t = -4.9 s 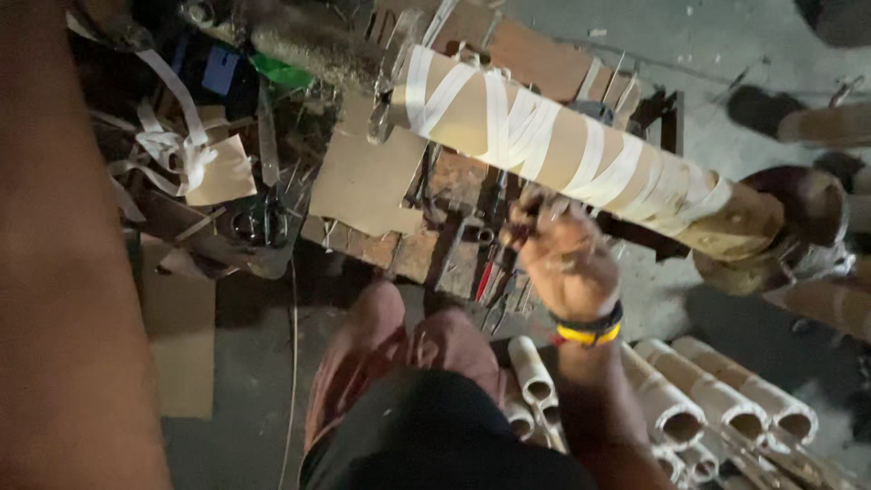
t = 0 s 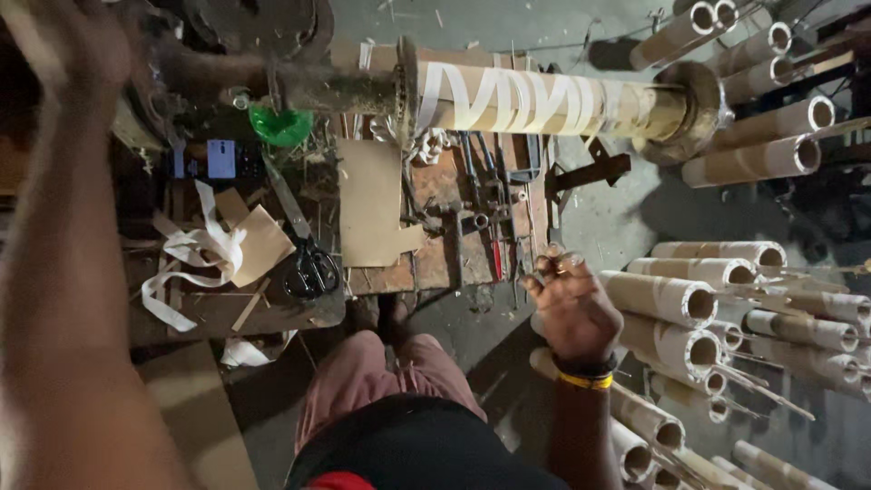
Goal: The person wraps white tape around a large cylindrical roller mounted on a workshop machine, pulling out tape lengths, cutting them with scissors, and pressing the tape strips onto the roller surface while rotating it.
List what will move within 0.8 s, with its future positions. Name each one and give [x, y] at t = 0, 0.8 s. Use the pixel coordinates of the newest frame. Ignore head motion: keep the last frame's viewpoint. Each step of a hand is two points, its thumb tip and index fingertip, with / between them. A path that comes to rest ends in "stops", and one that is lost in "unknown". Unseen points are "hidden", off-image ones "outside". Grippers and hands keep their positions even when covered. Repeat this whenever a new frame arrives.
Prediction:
right hand: [591, 297]/[567, 259] [582, 307]/[552, 268]

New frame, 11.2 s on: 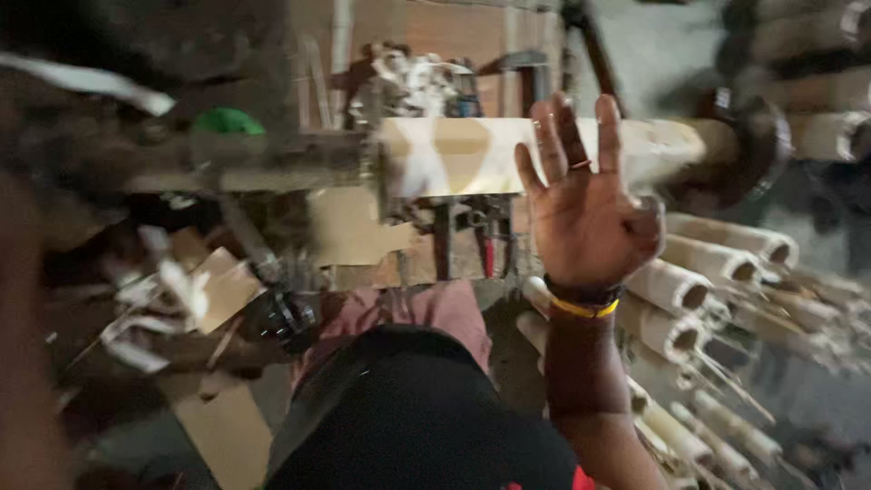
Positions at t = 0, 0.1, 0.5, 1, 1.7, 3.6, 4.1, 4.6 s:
tape-wrapped cardboard roller on a metal shaft: hidden [562, 152] [561, 153] [559, 158] [581, 148] hidden hidden [568, 140]
right hand: [638, 203]/[600, 108] [584, 190]/[542, 99] [437, 195]/[437, 140] [449, 187]/[441, 122] [429, 169]/[402, 94] [417, 155]/[327, 84] [450, 158]/[429, 61] [509, 196]/[569, 126]

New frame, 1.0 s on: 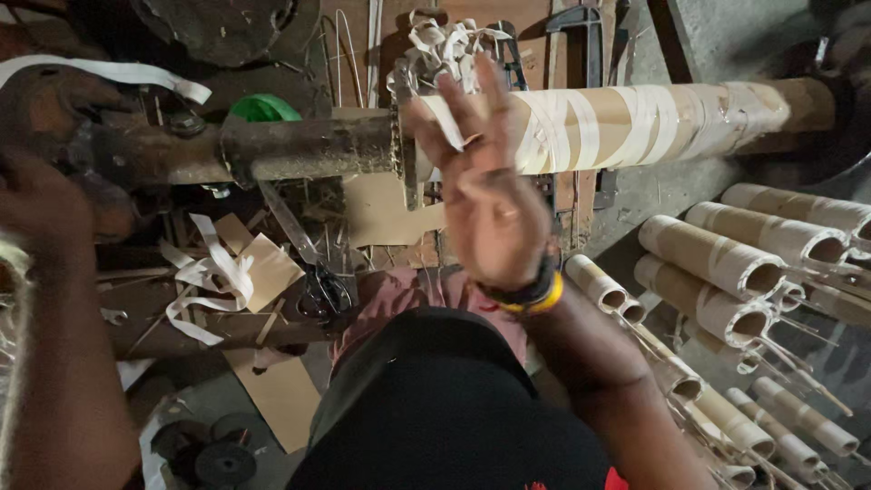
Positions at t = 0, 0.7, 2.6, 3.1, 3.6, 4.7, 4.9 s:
tape-wrapped cardboard roller on a metal shaft: [612, 127] [636, 118] hidden hidden [623, 107] [592, 109] [592, 109]
long white tape strip: [106, 68] [106, 68] [106, 68] [106, 68] [106, 68] [572, 342] [582, 324]
left hand: [7, 137]/[10, 116] [2, 129]/outside unknown
right hand: [484, 170]/[474, 97] [464, 150]/[432, 67] [449, 135]/[351, 62] [485, 137]/[460, 27] [553, 175]/[627, 92] [606, 344]/[595, 283] [645, 302]/[622, 264]

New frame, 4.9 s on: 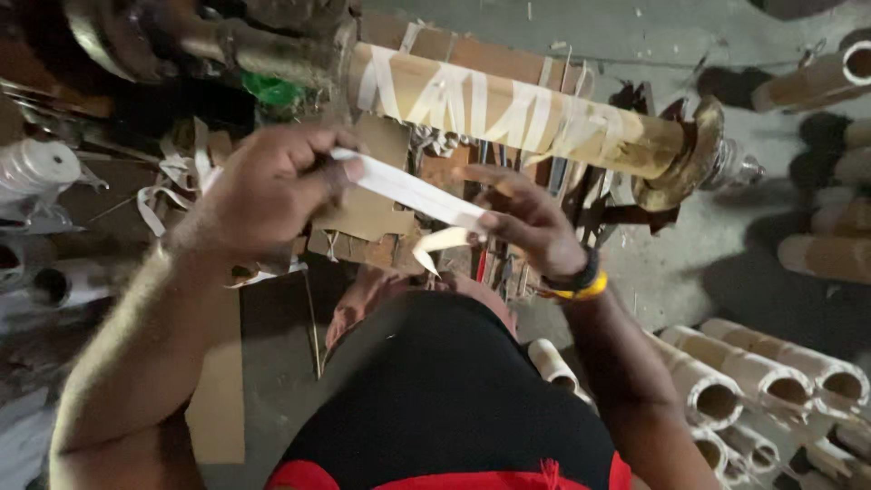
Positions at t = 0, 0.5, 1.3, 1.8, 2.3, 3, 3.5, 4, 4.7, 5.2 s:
long white tape strip: [415, 193] [386, 171] [490, 191] [522, 75] [520, 93] [519, 92] [513, 91] [508, 89] stops
left hand: [351, 167]/[357, 179] [250, 143]/[241, 139] [413, 180]/[413, 190] [393, 53]/[372, 46] [420, 60]/[367, 28] [413, 68]/[372, 24] [400, 40]/[376, 13] [395, 41]/[374, 21] [375, 36]/[356, 22] [371, 22]/[351, 11]
right hand: [488, 224]/[472, 179] [533, 218]/[525, 174] [601, 196]/[598, 161] [665, 95]/[674, 90] [652, 114]/[665, 108] [649, 130]/[693, 81] [616, 143]/[671, 97] [490, 128]/[527, 67] [380, 101]/[404, 34] [423, 5]/outside

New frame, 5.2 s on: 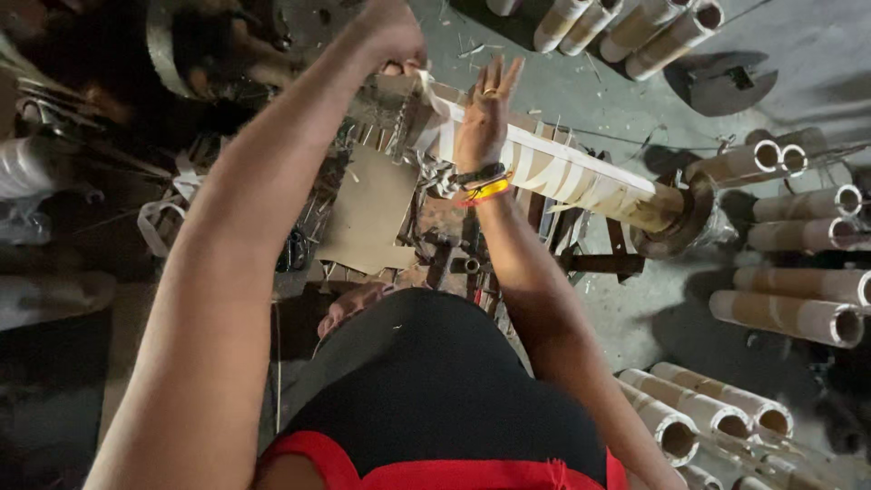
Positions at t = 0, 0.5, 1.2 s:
left hand: [427, 78]/[408, 67] [428, 59]/[408, 58] [420, 78]/[396, 55]
right hand: [485, 73]/[521, 42] [472, 65]/[489, 36] [474, 59]/[473, 40]

